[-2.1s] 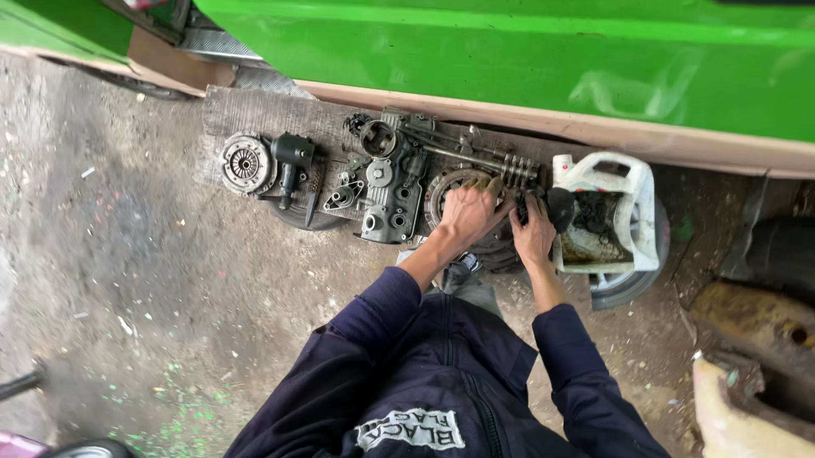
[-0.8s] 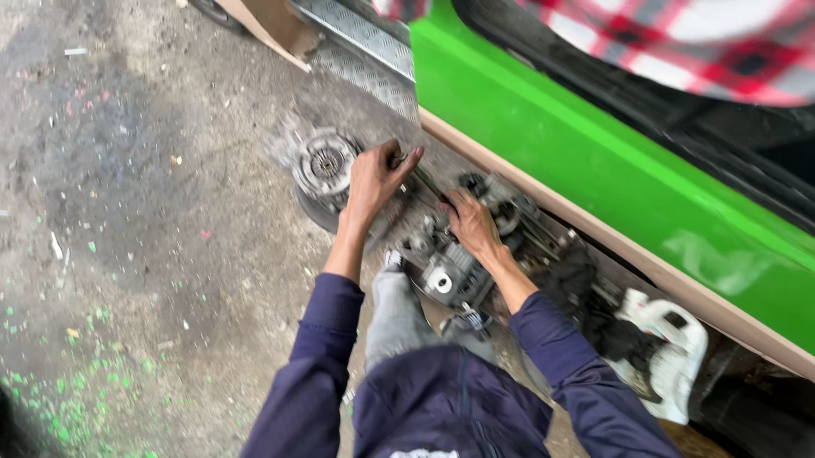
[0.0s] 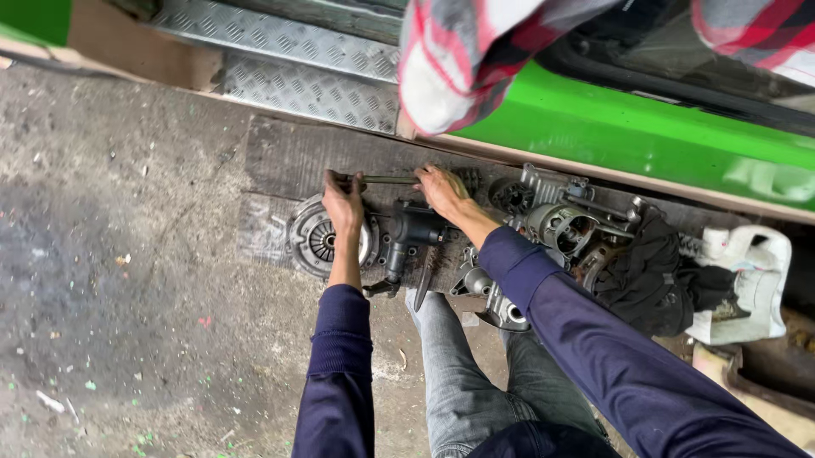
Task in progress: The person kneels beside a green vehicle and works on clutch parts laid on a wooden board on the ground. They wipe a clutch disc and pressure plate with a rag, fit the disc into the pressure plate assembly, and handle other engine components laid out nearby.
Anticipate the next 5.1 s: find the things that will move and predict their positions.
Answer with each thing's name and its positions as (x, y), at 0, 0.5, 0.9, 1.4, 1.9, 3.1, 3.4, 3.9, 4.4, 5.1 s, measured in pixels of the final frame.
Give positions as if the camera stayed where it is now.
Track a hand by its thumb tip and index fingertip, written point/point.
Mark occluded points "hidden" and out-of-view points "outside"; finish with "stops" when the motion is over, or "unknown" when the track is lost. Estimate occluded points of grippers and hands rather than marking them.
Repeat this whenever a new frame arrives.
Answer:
metal shaft with coil springs: (395, 179) (418, 172) stops
metal shaft with coil springs: (685, 244) (685, 244) (685, 244) (685, 244) (685, 244) (682, 259) (675, 257) (657, 268) (660, 276) (619, 290)
dark rag: (647, 277) (647, 277) (647, 277) (652, 283) (648, 283) (678, 305) stops
left hand: (361, 158)/(346, 165) (371, 147)/(343, 134) (486, 193)/(482, 180) (606, 271)/(610, 259) (561, 222)/(578, 199) (649, 268)/(639, 259) (663, 265)/(656, 257) (664, 277)/(654, 264) (665, 279)/(652, 267) (617, 292)/(583, 298)
right hand: (406, 176)/(403, 157) (446, 226)/(441, 216) (544, 271)/(539, 261) (614, 252)/(636, 243) (627, 267)/(641, 265) (645, 274)/(656, 253) (646, 262)/(649, 241) (648, 260)/(649, 242) (644, 274)/(648, 254) (616, 284)/(611, 259)

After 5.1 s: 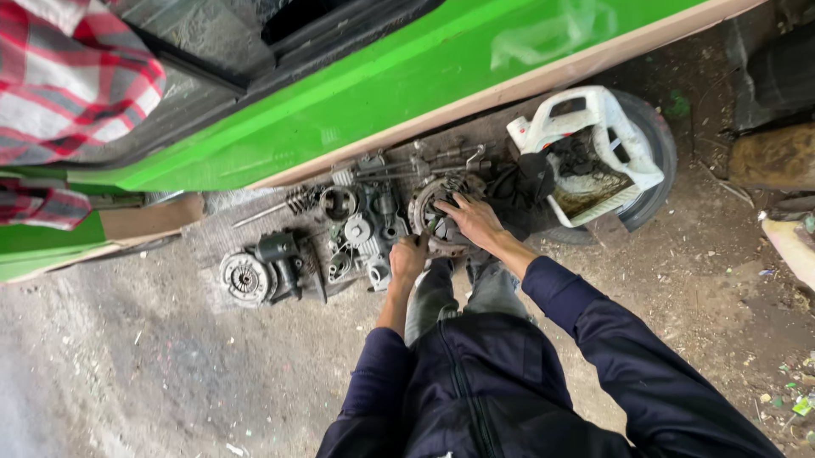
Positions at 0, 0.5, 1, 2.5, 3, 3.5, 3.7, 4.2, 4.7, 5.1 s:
metal shaft with coil springs: (436, 221) (424, 223) (435, 216) (443, 197) (443, 188) (442, 198) (433, 224) (356, 265) (262, 250) (255, 234)
left hand: (430, 225)/(424, 241) (414, 237)/(414, 254) (422, 232)/(422, 245) (422, 218)/(420, 236) (423, 214)/(424, 222) (425, 220)/(422, 233) (421, 235)/(414, 242) (345, 276)/(337, 267) (246, 269)/(254, 249) (236, 246)/(247, 230)
right hand: (454, 215)/(433, 199) (441, 204)/(444, 176) (456, 191)/(463, 169) (484, 148)/(483, 143) (551, 156)/(557, 149) (511, 159)/(527, 128) (454, 217)/(442, 198) (380, 255)/(366, 248) (289, 240)/(276, 235) (273, 227)/(266, 218)

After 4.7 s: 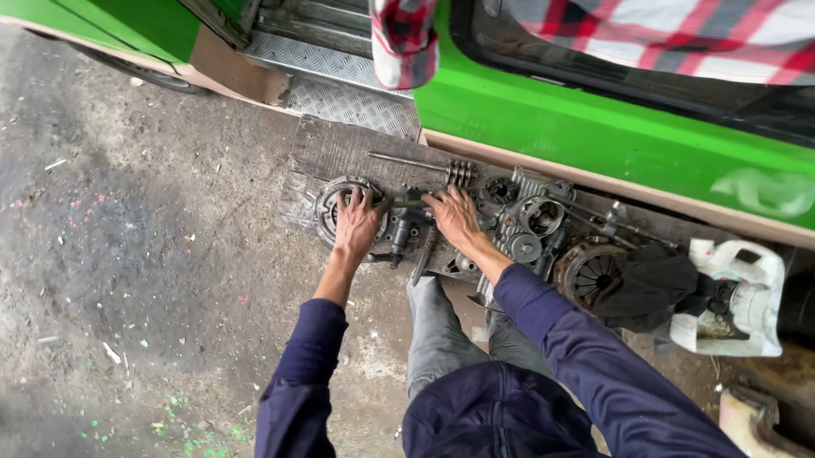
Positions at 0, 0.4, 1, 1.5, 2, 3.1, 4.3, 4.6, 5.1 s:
metal shaft with coil springs: (410, 204) (401, 180) (392, 169) (395, 163) (402, 163) (430, 169) stops
left hand: (374, 210)/(392, 195) (366, 176)/(383, 167) (356, 165)/(373, 161) (363, 152)/(381, 144) (385, 156)/(398, 146) (390, 153)/(400, 137) (552, 272)/(558, 254) (567, 292)/(572, 274) (590, 312)/(602, 297)
right hand: (434, 208)/(420, 194) (418, 182)/(409, 167) (400, 160)/(408, 139) (451, 175)/(469, 152) (442, 179)/(455, 155) (485, 261)/(489, 239) (541, 283)/(559, 263) (549, 296)/(558, 278) (573, 308)/(580, 296)

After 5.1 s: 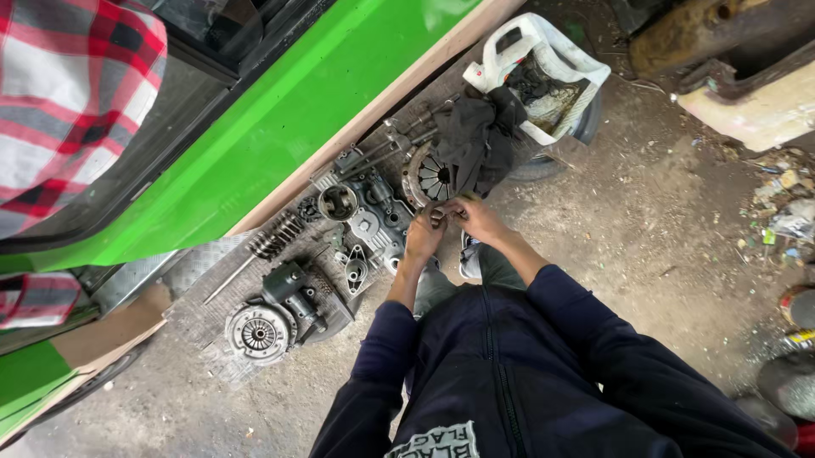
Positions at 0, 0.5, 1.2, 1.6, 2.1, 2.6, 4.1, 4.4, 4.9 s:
dark rag: (474, 144) (475, 136) (473, 142) (474, 146) (484, 132) (489, 134) (509, 109) stops
left hand: (449, 213)/(445, 194) (444, 214)/(438, 199) (483, 193)/(466, 152) (492, 199)/(474, 156) (488, 164)/(479, 155) (506, 155)/(477, 144) (416, 209)/(410, 201) (423, 232)/(416, 227) (410, 201)/(405, 202)
right hand: (449, 217)/(444, 203) (482, 176)/(475, 152) (477, 166)/(475, 154) (486, 171)/(482, 158) (490, 169)/(483, 149) (511, 151)/(505, 123) (410, 151)/(413, 142) (421, 139)/(411, 141) (432, 136)/(427, 134)

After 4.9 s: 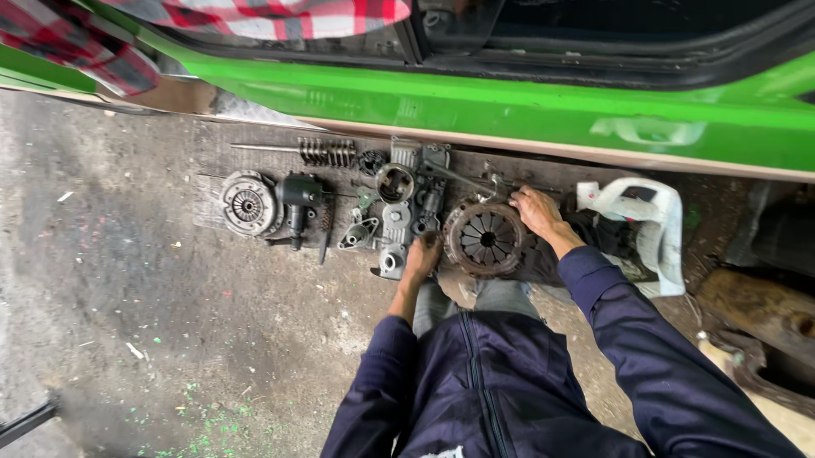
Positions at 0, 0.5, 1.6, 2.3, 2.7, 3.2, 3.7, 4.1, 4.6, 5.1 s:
dark rag: (588, 232) (588, 232) (575, 240) (478, 225) (492, 224) (532, 198) (501, 204) (511, 213) (513, 218) (532, 218)
metal rod with shift fork: (474, 183) (471, 205) (449, 236) (430, 238) (446, 239) (461, 240) (457, 244) (462, 243) (464, 244) (468, 239)
left hand: (446, 230)/(442, 225) (431, 185)/(430, 182) (393, 233)/(393, 231) (415, 233)/(407, 224) (419, 237)/(417, 233) (427, 239)/(426, 235) (431, 242)/(426, 235) (431, 240)/(427, 233) (436, 241)/(431, 234) (441, 230)/(431, 228)
right hand: (511, 199)/(509, 193) (516, 212)/(502, 205) (560, 240)/(599, 227) (441, 251)/(430, 225) (480, 246)/(465, 221) (510, 217)/(516, 207) (483, 249)/(490, 213) (489, 244)/(479, 211) (495, 249)/(479, 220) (490, 253)/(502, 220)

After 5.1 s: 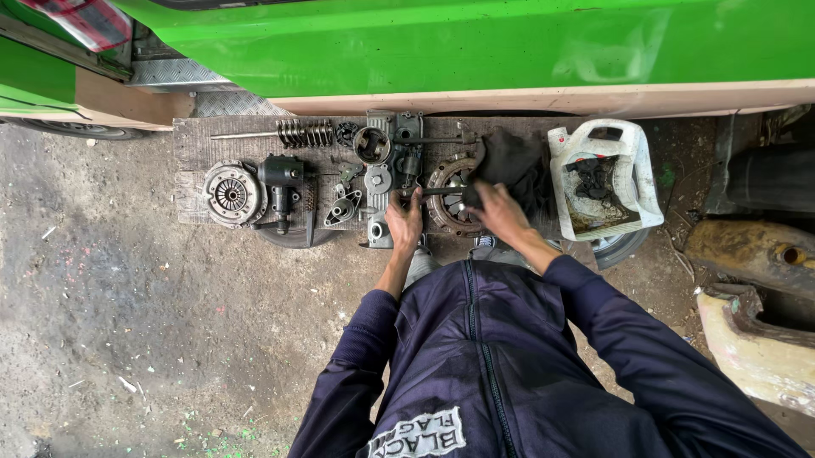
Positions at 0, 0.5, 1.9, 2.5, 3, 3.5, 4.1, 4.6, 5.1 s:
dark rag: (509, 172) (519, 184) (510, 179) (510, 167) (505, 181) (502, 186) (522, 180) (491, 175) (485, 193)
metal rod with shift fork: (448, 191) (437, 195) (412, 197) (434, 186) (435, 214) (442, 220) (472, 172) (451, 187) (428, 190)
left hand: (421, 184)/(412, 187) (389, 185)/(373, 192) (369, 198)/(369, 199) (405, 184)/(401, 178) (410, 235)/(403, 228) (431, 238)/(422, 228) (483, 181)/(508, 169) (445, 205)/(450, 187) (404, 198)/(406, 185)
right hand: (473, 208)/(480, 173) (519, 189)/(523, 158) (479, 188)/(473, 166) (517, 162)/(527, 138) (513, 177)/(520, 158) (509, 187)/(517, 169) (535, 177)/(550, 164) (495, 178)/(506, 157) (468, 205)/(462, 184)

